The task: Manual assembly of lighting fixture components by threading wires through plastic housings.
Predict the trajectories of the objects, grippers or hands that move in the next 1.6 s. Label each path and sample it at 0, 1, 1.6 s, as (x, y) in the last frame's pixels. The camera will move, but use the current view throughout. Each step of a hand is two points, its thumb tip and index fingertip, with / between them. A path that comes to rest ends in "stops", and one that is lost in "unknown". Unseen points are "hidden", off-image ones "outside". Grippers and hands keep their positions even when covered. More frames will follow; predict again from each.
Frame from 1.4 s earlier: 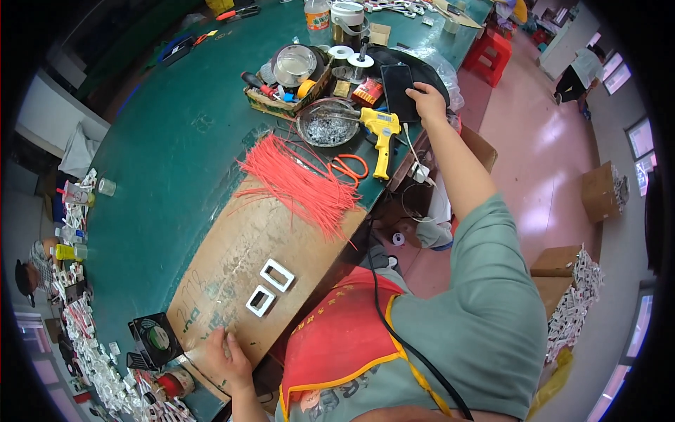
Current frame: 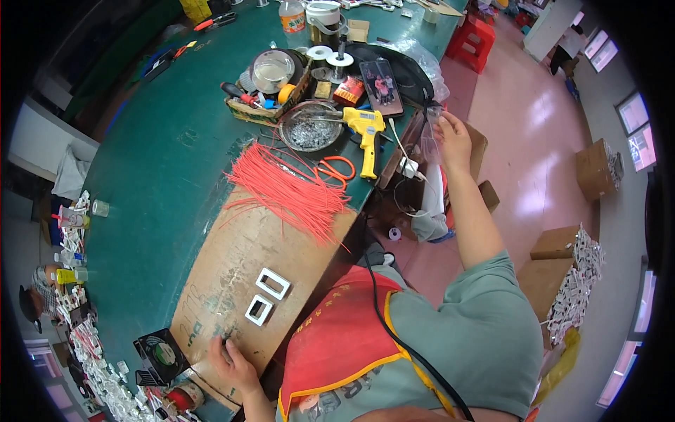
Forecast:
left hand: (228, 345)/(219, 340) (222, 335)/(209, 329) (219, 329)/(200, 327)
right hand: (442, 119)/(441, 114) (432, 64)/(431, 58) outside

